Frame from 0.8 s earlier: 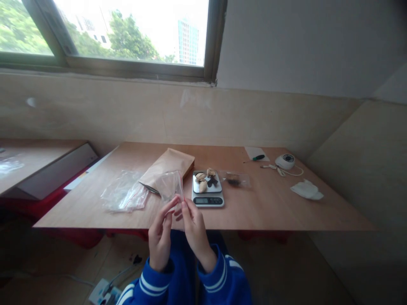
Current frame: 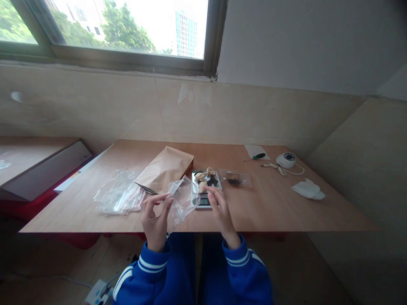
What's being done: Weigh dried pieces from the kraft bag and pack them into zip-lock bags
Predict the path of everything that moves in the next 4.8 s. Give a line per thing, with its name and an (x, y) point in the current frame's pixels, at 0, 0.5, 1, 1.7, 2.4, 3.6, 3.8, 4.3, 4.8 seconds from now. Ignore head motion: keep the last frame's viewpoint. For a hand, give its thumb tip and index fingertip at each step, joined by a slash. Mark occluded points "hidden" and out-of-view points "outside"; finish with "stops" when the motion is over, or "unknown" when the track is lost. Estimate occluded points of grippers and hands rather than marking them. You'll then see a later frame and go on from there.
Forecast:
clear zip-lock bag with red seal: (181, 200) (179, 208) (184, 211) (188, 201) (187, 198) (183, 198) (186, 205) (181, 211) (194, 206)
small handful of pale and dark dried pieces: (203, 186) (205, 183) (211, 182) (197, 185) (185, 197) (185, 196) (189, 202) hidden hidden
handful of pale and dark dried slices: (205, 175) (205, 175) (205, 175) (205, 175) (200, 177) (202, 163) (191, 179) hidden hidden
left hand: (169, 198)/(166, 196) (173, 204)/(169, 201) (178, 205)/(174, 200) (187, 199)/(183, 193) (176, 199)/(175, 192) (167, 190)/(170, 185) (171, 191)/(175, 187) (171, 196)/(177, 191) (172, 189)/(186, 189)
right hand: (209, 192)/(204, 188) (202, 185)/(207, 179) (210, 183)/(210, 181) (197, 189)/(198, 178) (198, 180)/(196, 174) (207, 166)/(204, 159) (198, 182)/(191, 175) (188, 199)/(179, 192) (214, 186)/(210, 188)

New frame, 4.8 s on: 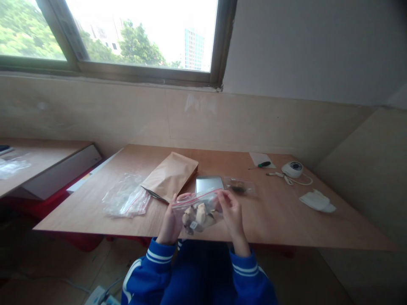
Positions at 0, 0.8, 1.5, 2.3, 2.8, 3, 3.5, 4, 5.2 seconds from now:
clear zip-lock bag with red seal: (198, 213) (205, 223) (192, 216) (210, 232) (207, 228) (207, 229) (202, 228) (202, 227) (204, 231)
left hand: (177, 194)/(190, 195) (185, 202)/(190, 198) (170, 205)/(172, 204) (185, 216)/(185, 213) (186, 216)/(187, 214) (185, 216)/(185, 213) (184, 217)/(183, 214) (184, 218)/(181, 214) (186, 220)/(189, 219)
right hand: (218, 192)/(214, 195) (231, 211)/(226, 210) (220, 198)/(219, 197) (243, 218)/(237, 217) (233, 214)/(227, 210) (230, 215)/(224, 212) (228, 214)/(223, 211) (227, 216)/(221, 209) (225, 221)/(221, 217)

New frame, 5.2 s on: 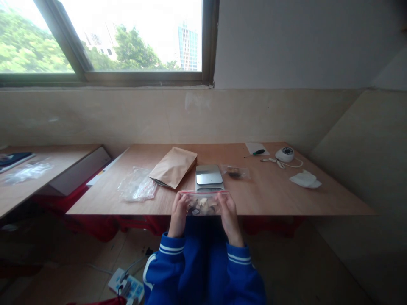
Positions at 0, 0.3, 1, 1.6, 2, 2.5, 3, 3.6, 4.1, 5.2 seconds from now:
clear zip-lock bag with red seal: (203, 203) (204, 206) (205, 207) (205, 208) (204, 206) (204, 206) (202, 207) (203, 210) (203, 209) (198, 211)
left hand: (188, 194)/(190, 195) (192, 197)/(192, 195) (195, 199)/(193, 200) (195, 198)/(194, 197) (194, 199)/(192, 195) (194, 199)/(194, 198) (191, 198)/(189, 194) (194, 200)/(194, 199) (195, 199)/(195, 198) (194, 204)/(192, 202)
right hand: (219, 195)/(217, 193) (216, 197)/(213, 197) (217, 198)/(216, 196) (217, 198)/(214, 197) (218, 197)/(215, 194) (218, 197)/(217, 196) (216, 197)/(214, 189) (212, 200)/(210, 200) (212, 199)/(209, 197) (205, 202)/(203, 199)

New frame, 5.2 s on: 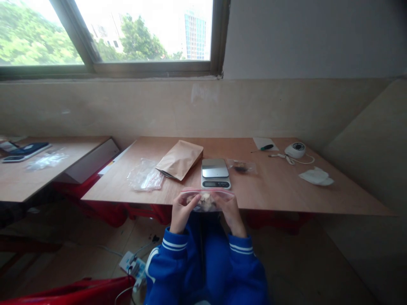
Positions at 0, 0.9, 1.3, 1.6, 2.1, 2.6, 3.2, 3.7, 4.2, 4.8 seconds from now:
clear zip-lock bag with red seal: (205, 201) (203, 197) (206, 199) (212, 195) (247, 172) (243, 166) stops
left hand: (200, 195)/(198, 193) (201, 193)/(198, 191) (203, 191)/(200, 192) (202, 189)/(200, 184) (185, 190)/(189, 190) (171, 183)/(173, 173) (177, 166)/(180, 163) (188, 167)/(189, 167) (187, 170)/(189, 169) (187, 159)/(188, 159)
right hand: (211, 194)/(209, 191) (205, 192)/(208, 183) (206, 189)/(214, 187) (220, 185)/(226, 180) (253, 164)/(266, 164) (238, 172)/(248, 165) (183, 187)/(178, 179) (191, 177)/(190, 173) (186, 178)/(187, 175) (189, 174)/(182, 172)

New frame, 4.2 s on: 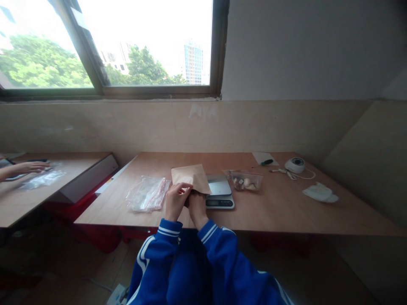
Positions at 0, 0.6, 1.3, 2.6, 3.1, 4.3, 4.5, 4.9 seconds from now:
handful of dark brown dried pieces: hidden (190, 187) (214, 177) (211, 182) stops
handful of pale and tan dried pieces: hidden hidden hidden hidden (183, 189) (224, 183) (227, 179) (217, 173)
left hand: (190, 188)/(191, 187) (190, 177)/(190, 177) (179, 176)/(180, 174) (183, 187)/(185, 187) (181, 183)/(182, 183) (177, 194)/(181, 193) stops
right hand: (188, 196)/(189, 193) (192, 193)/(184, 191) (216, 180)/(213, 181) (184, 193)/(182, 192) (183, 200)/(175, 192) (223, 187)/(224, 180) (225, 184)/(227, 176) (216, 176)/(216, 170)

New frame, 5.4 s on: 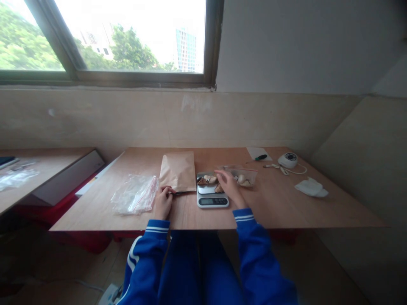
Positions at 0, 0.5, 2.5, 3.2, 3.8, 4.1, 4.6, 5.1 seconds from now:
left hand: (170, 194)/(175, 194) (168, 193)/(171, 189) (169, 189)/(169, 186) (167, 189)/(167, 185) (165, 187)/(164, 184) (165, 191)/(167, 187) (164, 194)/(168, 187) (167, 187)/(168, 184)
right hand: (218, 176)/(214, 173) (236, 195)/(231, 192) (179, 191)/(176, 192) (210, 191)/(204, 187) (223, 193)/(220, 185) (234, 195)/(231, 190) (234, 197)/(229, 195) (217, 203)/(209, 202)

